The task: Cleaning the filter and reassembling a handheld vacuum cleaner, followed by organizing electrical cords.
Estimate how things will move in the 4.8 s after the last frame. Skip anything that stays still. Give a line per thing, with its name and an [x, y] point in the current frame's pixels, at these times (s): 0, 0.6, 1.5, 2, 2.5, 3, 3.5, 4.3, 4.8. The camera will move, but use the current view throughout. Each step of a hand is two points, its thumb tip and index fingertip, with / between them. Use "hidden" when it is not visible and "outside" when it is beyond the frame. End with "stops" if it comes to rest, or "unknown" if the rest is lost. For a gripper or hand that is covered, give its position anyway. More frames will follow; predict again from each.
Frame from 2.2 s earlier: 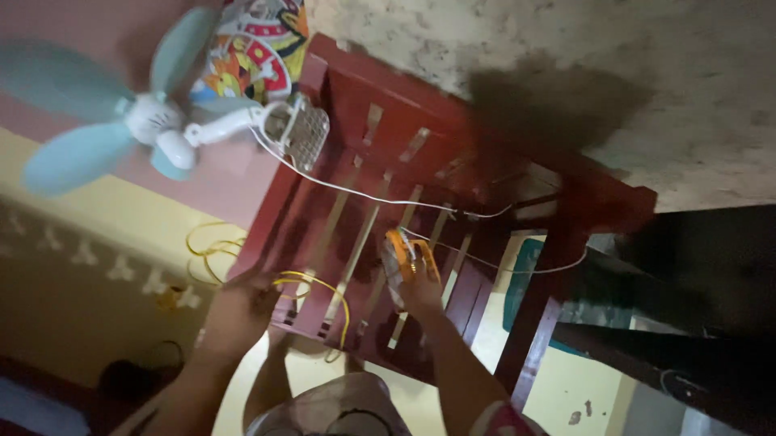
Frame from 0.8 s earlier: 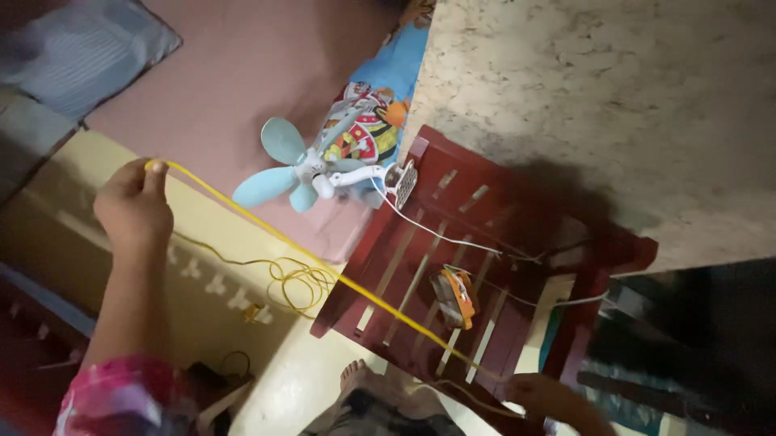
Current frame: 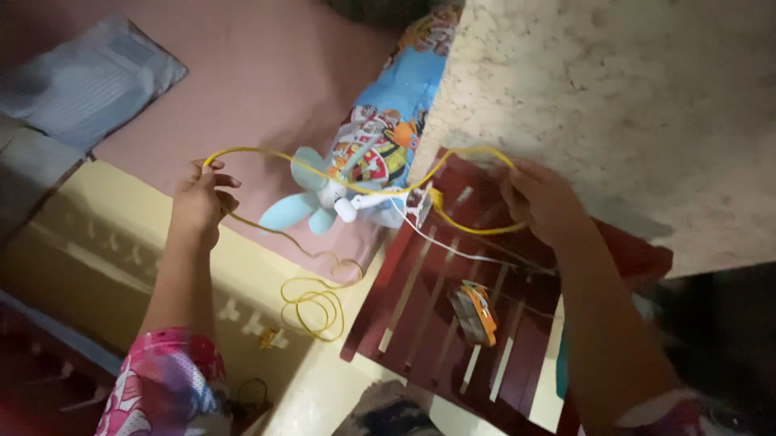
yellow extension cord: [318, 173] [296, 169] [636, 161] [743, 233] [719, 265] [731, 290] [679, 256] [630, 239] [618, 233]
left hand: [207, 165]/[221, 167] [179, 158]/[168, 146] [428, 247]/[434, 252] [605, 299]/[611, 301] [657, 344]/[660, 347] [668, 349]/[666, 349] [700, 306]/[690, 297] [645, 256]/[640, 267] [627, 233]/[616, 227]
right hand: [513, 174]/[500, 188] [456, 81]/[441, 80] [696, 98]/[692, 111] outside/[767, 243] [763, 298]/[747, 293] outside/[764, 339] [697, 263]/[682, 245] [655, 247]/[639, 240] [604, 260]/[598, 261]

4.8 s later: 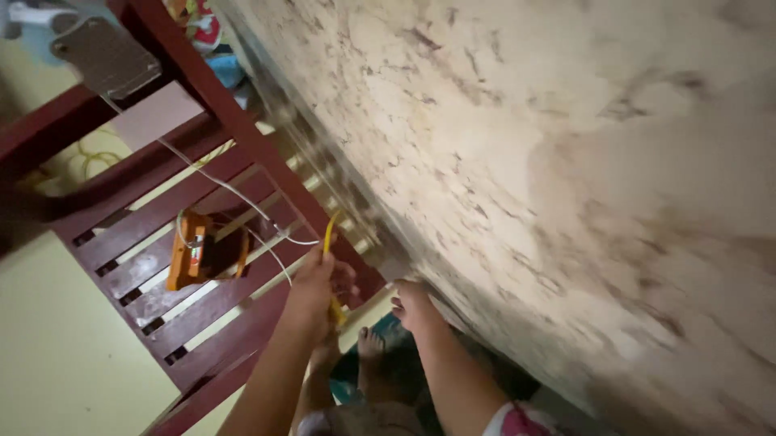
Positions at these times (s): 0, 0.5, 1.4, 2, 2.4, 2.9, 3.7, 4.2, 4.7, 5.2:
yellow extension cord: [329, 248] [343, 254] [351, 259] [347, 277] [342, 279] [340, 271] [425, 330] [375, 298] [117, 154] [110, 160]
white charger with cable: hidden hidden hidden hidden [384, 316] [324, 317] [314, 314] stops
left hand: [334, 253]/[341, 240] [345, 262]/[350, 238] [352, 273]/[363, 255] [342, 297]/[363, 273] [334, 297]/[355, 277] [326, 299]/[344, 289] [421, 328]/[438, 307] [387, 328]/[385, 316] [354, 334]/[358, 322] [359, 335]/[365, 327]
right hand: [396, 284]/[395, 282] [397, 267]/[392, 262] [394, 275]/[397, 263] [389, 270]/[385, 263] [386, 317]/[384, 309] [320, 313]/[338, 304] [417, 353]/[450, 334] [396, 280]/[393, 273] [392, 258]/[383, 258] [405, 259]/[401, 257]

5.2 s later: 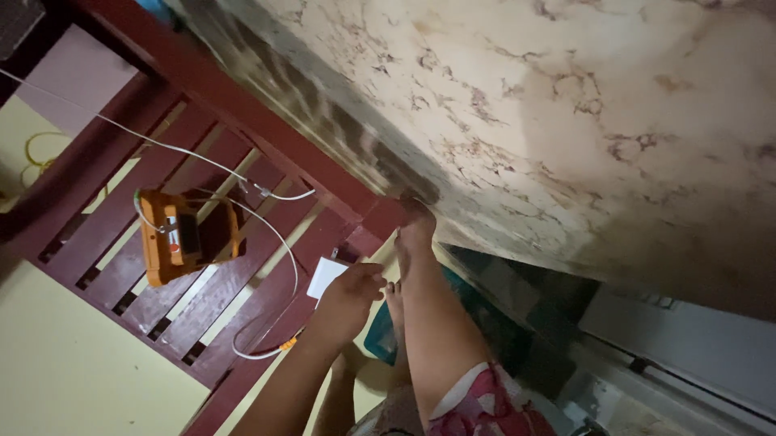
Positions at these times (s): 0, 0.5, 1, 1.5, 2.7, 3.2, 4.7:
yellow extension cord: [39, 155] [34, 185] [34, 185] [34, 185] [34, 185] [34, 185] outside
left hand: [377, 283]/[381, 275] [332, 316]/[342, 303] outside/[149, 418] outside outside outside unknown
right hand: [409, 198]/[404, 197] [405, 234]/[400, 235] [330, 308]/[313, 306] outside outside outside outside

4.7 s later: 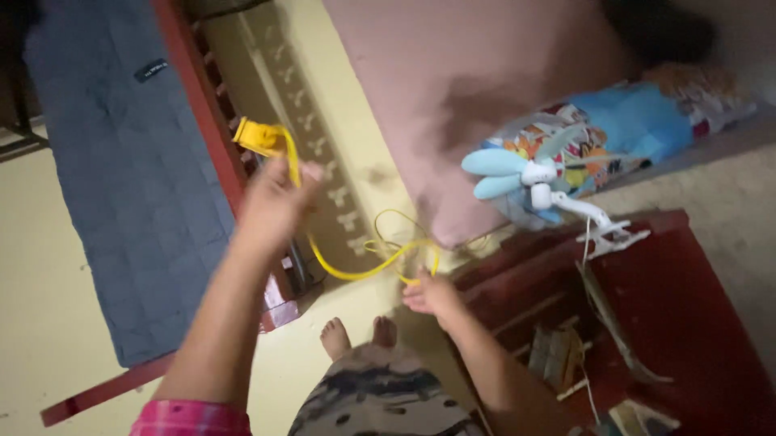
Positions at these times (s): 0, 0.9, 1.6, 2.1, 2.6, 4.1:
yellow extension cord: [327, 264] [259, 153] [302, 205] [286, 180] [247, 146] [301, 17]
left hand: [311, 175]/[307, 174] [235, 99]/[280, 132] [323, 214]/[338, 217] [329, 158]/[330, 188] [283, 119]/[275, 128] outside
right hand: [416, 270]/[411, 281] [374, 248]/[380, 245] [339, 183]/[330, 185] [358, 251]/[354, 217] [345, 241]/[338, 239] [417, 90]/[410, 93]

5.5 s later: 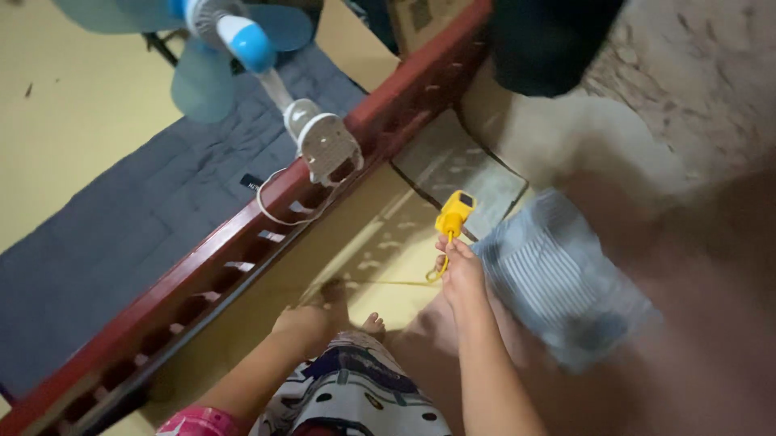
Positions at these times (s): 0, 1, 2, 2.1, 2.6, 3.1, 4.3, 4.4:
yellow extension cord: [451, 224] [359, 236] [367, 233] [351, 215] [340, 199] [305, 187] stops
left hand: [327, 329]/[328, 320] [336, 234]/[343, 236] [261, 225]/[260, 225] [256, 218]/[255, 218] [246, 214]/[242, 211] [220, 212]/[217, 210] [233, 266]/[236, 270] [236, 259]/[239, 263]
right hand: [448, 245]/[442, 240] [356, 244]/[355, 243] [362, 229]/[370, 235] [359, 230]/[366, 234] [381, 246]/[385, 247] [322, 234]/[327, 234] [308, 194]/[326, 187] [305, 195]/[324, 189]

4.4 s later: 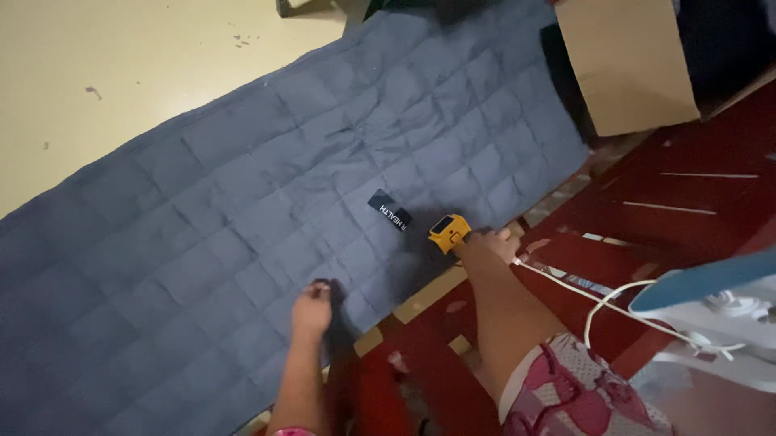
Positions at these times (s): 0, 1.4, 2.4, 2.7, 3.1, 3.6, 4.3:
yellow extension cord: [450, 233] [398, 246] [438, 268] [433, 284] [432, 288] [433, 288] [419, 290]
white fan plug with cord: [514, 259] [452, 205] [490, 266] [484, 276] [473, 264] [468, 265] [473, 282]
left hand: [325, 288]/[322, 287] [401, 269]/[389, 231] [435, 289]/[450, 256] [427, 299]/[441, 263] [440, 301]/[439, 256] [443, 297]/[440, 252] [440, 269]/[443, 249]
right hand: [456, 246]/[474, 236] [447, 215]/[462, 207] [481, 271]/[482, 267] [471, 274]/[467, 266] [466, 272]/[459, 264] [463, 272]/[459, 263] [465, 291]/[463, 286]

